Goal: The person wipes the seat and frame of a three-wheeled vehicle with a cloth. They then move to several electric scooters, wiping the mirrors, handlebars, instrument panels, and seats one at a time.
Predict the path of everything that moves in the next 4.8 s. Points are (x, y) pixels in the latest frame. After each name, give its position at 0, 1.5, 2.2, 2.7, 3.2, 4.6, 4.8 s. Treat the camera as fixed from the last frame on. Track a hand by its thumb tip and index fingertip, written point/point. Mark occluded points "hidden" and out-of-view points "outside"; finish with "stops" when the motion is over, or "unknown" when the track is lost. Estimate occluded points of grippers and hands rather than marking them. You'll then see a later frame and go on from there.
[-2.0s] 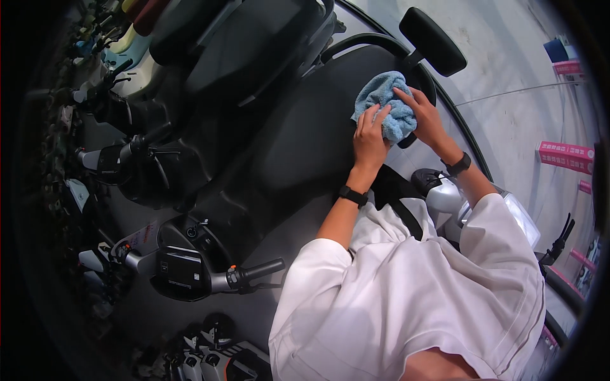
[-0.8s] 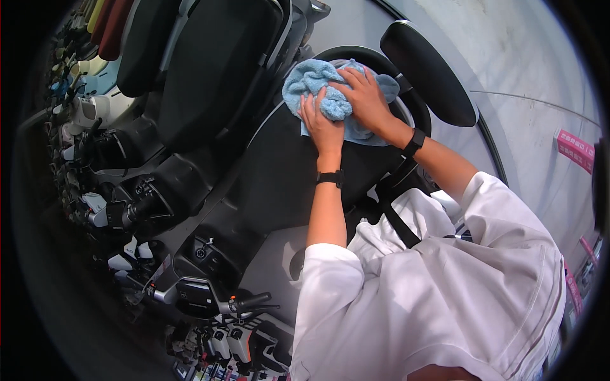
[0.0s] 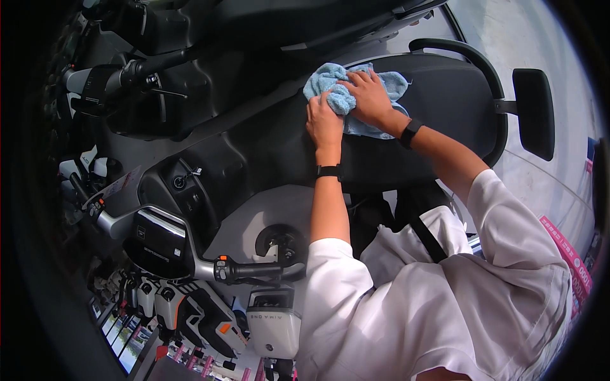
light blue cloth: (345, 93) (328, 170) (459, 140) (409, 161) (320, 167) (541, 136) (538, 119)
left hand: (337, 106)/(327, 92) (326, 187)/(322, 176) (454, 160)/(461, 151) (397, 178)/(401, 170) (317, 183)/(311, 178) (523, 158)/(536, 132) (531, 152)/(536, 118)
right hand: (349, 104)/(339, 81) (338, 180)/(331, 172) (471, 160)/(470, 150) (415, 174)/(413, 168) (324, 176)/(320, 172) (542, 155)/(564, 149) (539, 143)/(554, 126)

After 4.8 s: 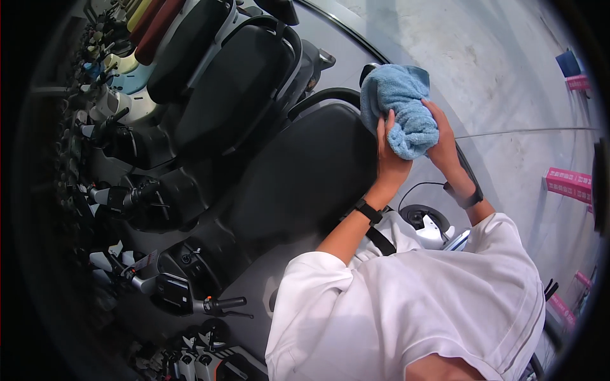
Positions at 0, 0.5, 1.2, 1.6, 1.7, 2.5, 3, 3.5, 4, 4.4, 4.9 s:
light blue cloth: (399, 108) (379, 81) (393, 135) (291, 228) (267, 248) (216, 298) (245, 296) (188, 315) (182, 299) (193, 303) (184, 301)
left hand: (415, 141)/(391, 110) (388, 79)/(359, 60) (402, 166)/(381, 140) (299, 245)/(271, 227) (279, 266)/(251, 254) (222, 296)/(202, 301) (260, 300)/(245, 300) (202, 313)/(187, 322) (181, 295)/(166, 294) (206, 304)/(188, 299) (201, 305)/(181, 300)
right hand: (419, 127)/(425, 98) (388, 72)/(379, 64) (399, 152)/(397, 127) (311, 233)/(296, 206) (290, 254)/(269, 228) (226, 296)/(203, 287) (256, 297)/(237, 296) (202, 316)/(180, 311) (185, 301)/(171, 287) (201, 307)/(182, 296) (198, 311)/(175, 299)

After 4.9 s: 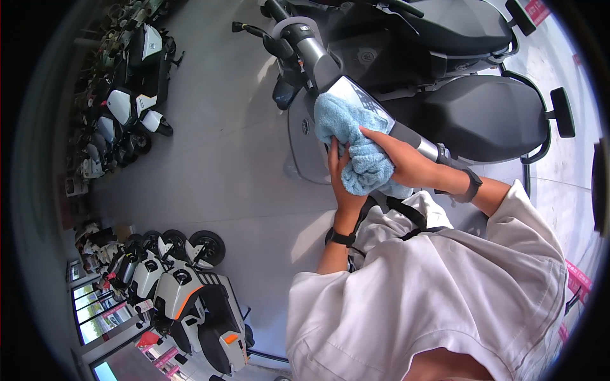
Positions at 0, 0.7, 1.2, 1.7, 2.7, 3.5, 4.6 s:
light blue cloth: (356, 143) (363, 143) (353, 139) (364, 146) (343, 133) (336, 147) (300, 159)
left hand: (377, 165)/(348, 139) (365, 172)/(358, 143) (364, 163)/(348, 124) (369, 177)/(362, 147) (325, 158)/(325, 134) (319, 145)/(326, 122) (288, 152)/(300, 146)
right hand: (376, 169)/(360, 125) (383, 177)/(378, 130) (379, 176)/(375, 131) (391, 192)/(378, 148) (347, 171)/(338, 147) (314, 168)/(324, 154) (290, 168)/(299, 157)

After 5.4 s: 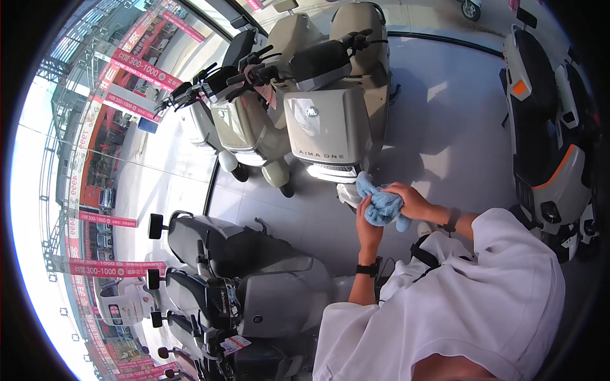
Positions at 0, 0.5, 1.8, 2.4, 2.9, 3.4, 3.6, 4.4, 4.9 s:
light blue cloth: (383, 204) (338, 70) (344, 103) (334, 126) (352, 126) (314, 63) (326, 81) (366, 65) (410, 39)
left hand: (381, 212)/(370, 194) (350, 92)/(334, 72) (349, 113)/(336, 105) (332, 137)/(317, 137) (353, 143)/(344, 135) (330, 81)/(316, 69) (342, 99)/(329, 87) (376, 72)/(361, 68) (411, 41)/(404, 36)
right hand: (397, 203)/(382, 191) (361, 89)/(349, 66) (367, 107)/(347, 101) (335, 130)/(325, 130) (364, 132)/(351, 132) (339, 80)/(322, 66) (349, 93)/(335, 80) (379, 64)/(364, 52) (408, 37)/(402, 32)

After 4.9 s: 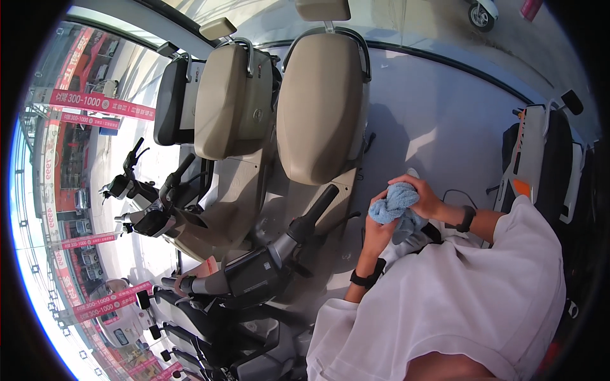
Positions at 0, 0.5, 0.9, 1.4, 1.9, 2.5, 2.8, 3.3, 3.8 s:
light blue cloth: (397, 208) (390, 121) (324, 61) (332, 69) (319, 55) (299, 100) (321, 109) (289, 149) (294, 66)
left hand: (397, 212)/(391, 191) (369, 116)/(363, 111) (324, 68)/(313, 66) (352, 86)/(328, 74) (331, 71)/(315, 60) (318, 118)/(302, 111) (339, 129)/(321, 120) (302, 157)/(289, 160) (297, 72)/(287, 76)
right hand: (396, 202)/(390, 183) (395, 112)/(382, 109) (333, 54)/(319, 45) (348, 76)/(327, 69) (335, 61)/(318, 53) (319, 104)/(300, 101) (340, 113)/(321, 112) (306, 148)/(289, 149) (303, 67)/(294, 62)

